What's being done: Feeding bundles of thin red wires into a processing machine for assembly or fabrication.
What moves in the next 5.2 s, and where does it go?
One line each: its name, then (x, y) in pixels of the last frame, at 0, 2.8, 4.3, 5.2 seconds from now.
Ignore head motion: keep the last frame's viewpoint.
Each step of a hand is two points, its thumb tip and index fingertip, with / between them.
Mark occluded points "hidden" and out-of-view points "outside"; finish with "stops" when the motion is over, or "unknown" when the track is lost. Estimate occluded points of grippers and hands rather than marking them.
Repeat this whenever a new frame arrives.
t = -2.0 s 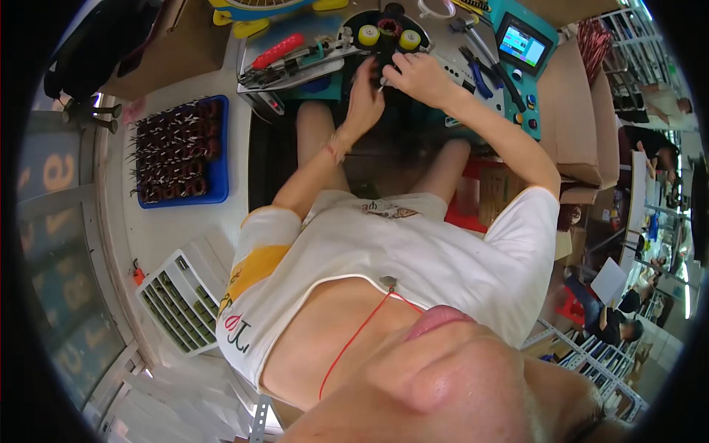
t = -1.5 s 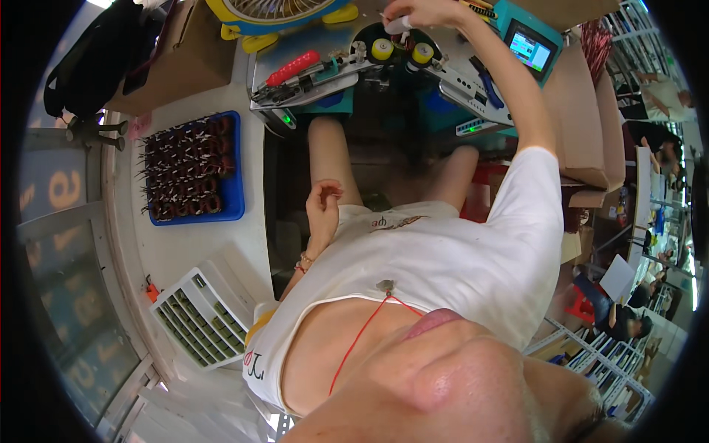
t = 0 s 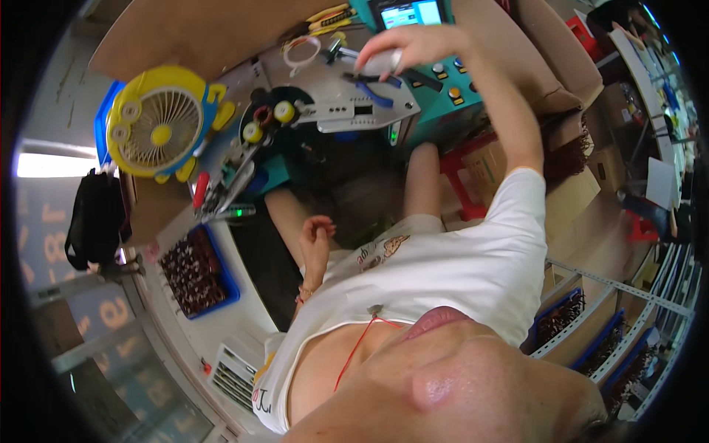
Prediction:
ring coil wound with red wire: (263, 115) hidden (280, 110) (265, 115)
bundle of thin red wires: hidden hidden (310, 119) (286, 138)
left hand: (322, 227)/(327, 219) (226, 70)/(226, 64) (308, 126)/(308, 121) (288, 147)/(293, 143)

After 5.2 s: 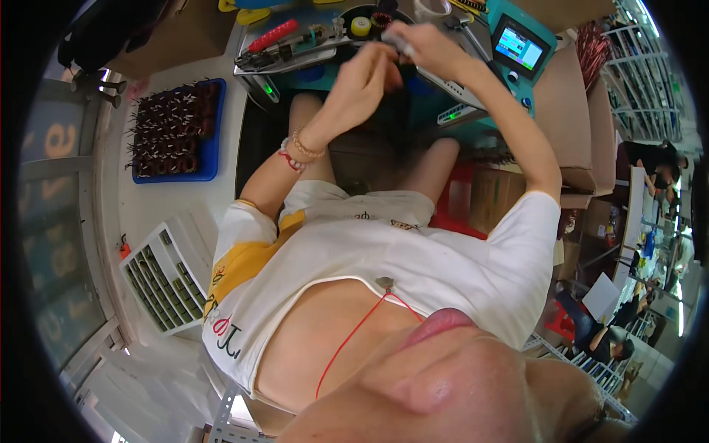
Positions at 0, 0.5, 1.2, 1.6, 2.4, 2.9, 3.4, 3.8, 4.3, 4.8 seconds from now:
bundle of thin red wires: (390, 50) (387, 15) (381, 51) (381, 41) (382, 14) (377, 41) (384, 26) (391, 11) (385, 9) hidden
left hand: (396, 57)/(401, 58) (393, 33)/(373, 6) (391, 65)/(389, 65) (386, 3)/(399, 5) (389, 35)/(371, 19) (391, 55)/(381, 41) (376, 12)/(387, 12) (392, 32)/(371, 20) (390, 32)/(374, 18) (382, 44)/(369, 27)
right hand: (397, 41)/(389, 34) outside (477, 145)/(471, 130) (454, 98)/(443, 86) outside (481, 156)/(474, 136) (450, 93)/(441, 75) outside outside (464, 60)/(439, 31)

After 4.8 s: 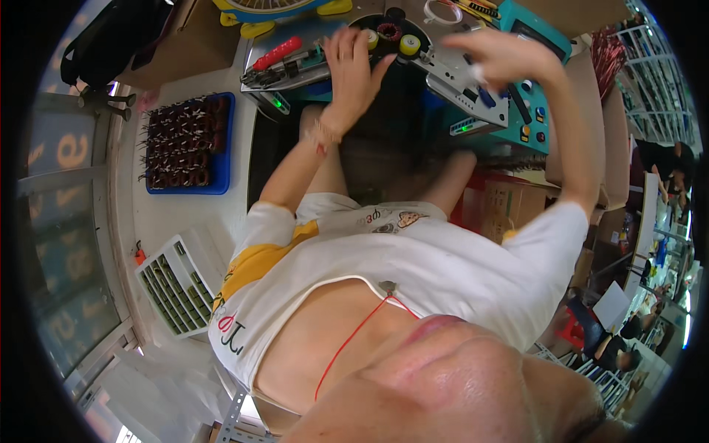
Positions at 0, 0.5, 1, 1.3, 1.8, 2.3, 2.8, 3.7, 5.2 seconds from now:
ring coil wound with red wire: (388, 32) (388, 32) (387, 30) (391, 31) (391, 33) (396, 30) (298, 126) (207, 157) (193, 139)
red-handled clamp lever: (277, 53) (277, 53) (277, 53) (277, 53) (243, 62) (209, 75) (271, 55) stops
left hand: (388, 57)/(374, 40) (422, 88)/(417, 81) (387, 38)/(370, 22) (394, 41)/(374, 23) (299, 22)/(282, 40) (182, 47)/(208, 66) (306, 141)/(279, 122) (223, 146)/(203, 152) (208, 141)/(207, 140)
right hand: (472, 75)/(446, 43) (487, 180)/(481, 165) (420, 39)/(414, 29) (405, 10)/(399, 8) (409, 43)/(398, 24) (407, 39)/(400, 21) (315, 121)/(307, 114) (432, 155)/(427, 153) (422, 174)/(420, 167)

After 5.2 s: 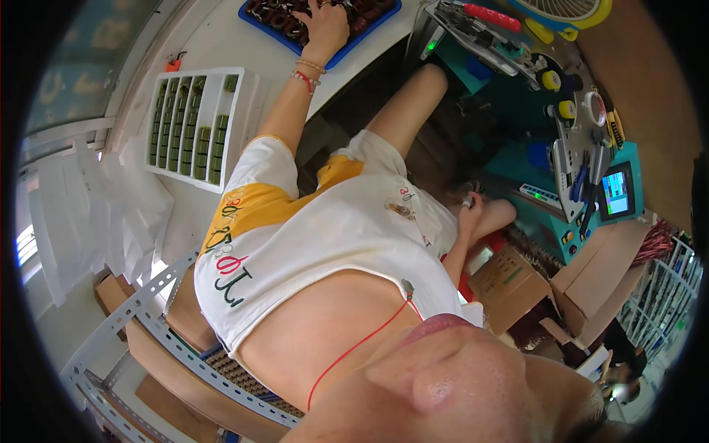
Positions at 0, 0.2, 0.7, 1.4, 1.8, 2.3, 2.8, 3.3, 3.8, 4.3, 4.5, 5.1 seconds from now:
green ring core: hidden hidden hidden (240, 59) (460, 86) (512, 116) (506, 130) (510, 166) (526, 174) (533, 150) (580, 111) (563, 91)
left hand: (343, 19)/(343, 16) (342, 12)/(342, 7) (234, 50)/(230, 45) (241, 63)/(238, 56) (449, 83)/(465, 80) (497, 112)/(492, 134) (494, 129)/(492, 127) (493, 149)/(507, 150) (489, 115)/(497, 109) (451, 110)/(453, 99) (516, 72)/(521, 69) (533, 17)/(512, 15)
right hand: (467, 199)/(470, 193) (466, 198)/(468, 192) (463, 198)/(463, 193) (456, 198)/(456, 192) (455, 200)/(457, 192) (496, 175)/(503, 161) (509, 184)/(529, 162) (508, 189)/(515, 168) (513, 184)/(521, 175) (519, 158)/(531, 155) (572, 132)/(580, 121) (560, 113)/(564, 93)

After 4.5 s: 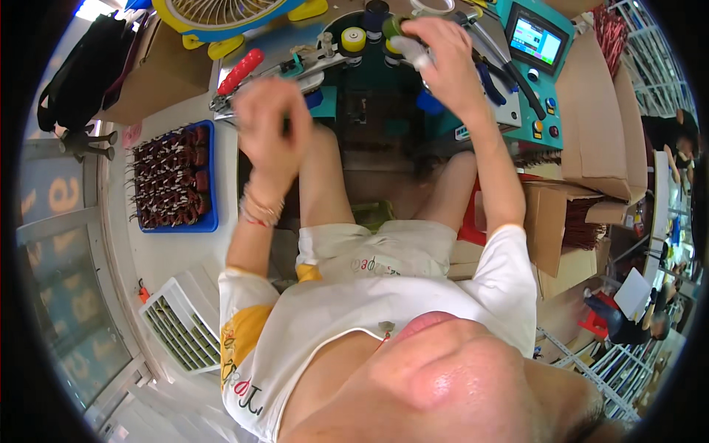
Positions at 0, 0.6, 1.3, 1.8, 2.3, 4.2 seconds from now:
green ring core: (394, 28) (369, 29) (376, 42) (380, 25) (383, 12) (383, 12)
left hand: (299, 88)/(296, 83) (258, 27)/(250, 47) (271, 27)/(252, 48) (267, 18)/(259, 35) (261, 23)/(244, 38) (232, 34)/(222, 33)
right hand: (413, 52)/(405, 35) (393, 47)/(372, 30) (409, 77)/(408, 56) (378, 35)/(367, 21) (610, 233)/(609, 231) (592, 227)/(592, 225)

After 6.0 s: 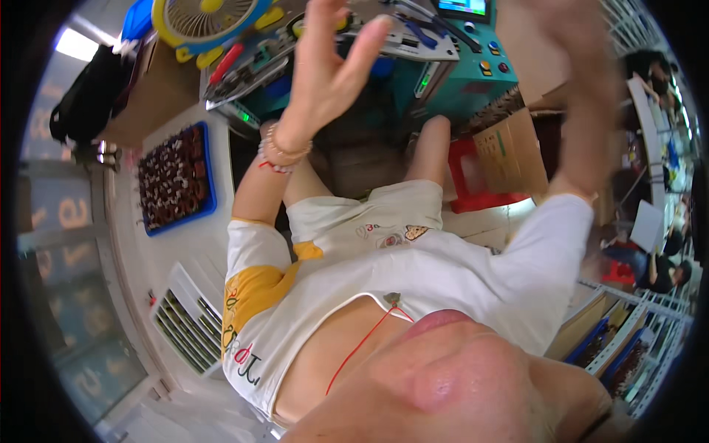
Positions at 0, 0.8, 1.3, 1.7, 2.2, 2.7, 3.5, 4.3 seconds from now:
bundle of thin red wires: hidden (304, 40) (316, 17) (312, 7) (323, 33) (331, 53) (304, 107) (314, 9)
left hand: (363, 2)/outside (311, 63)/(326, 51) (316, 21)/(323, 11) outside (315, 90)/(313, 83) (337, 51)/(334, 46) (296, 66)/(313, 68) (323, 30)/(307, 20)
right hand: outside (321, 32)/(296, 24) unknown

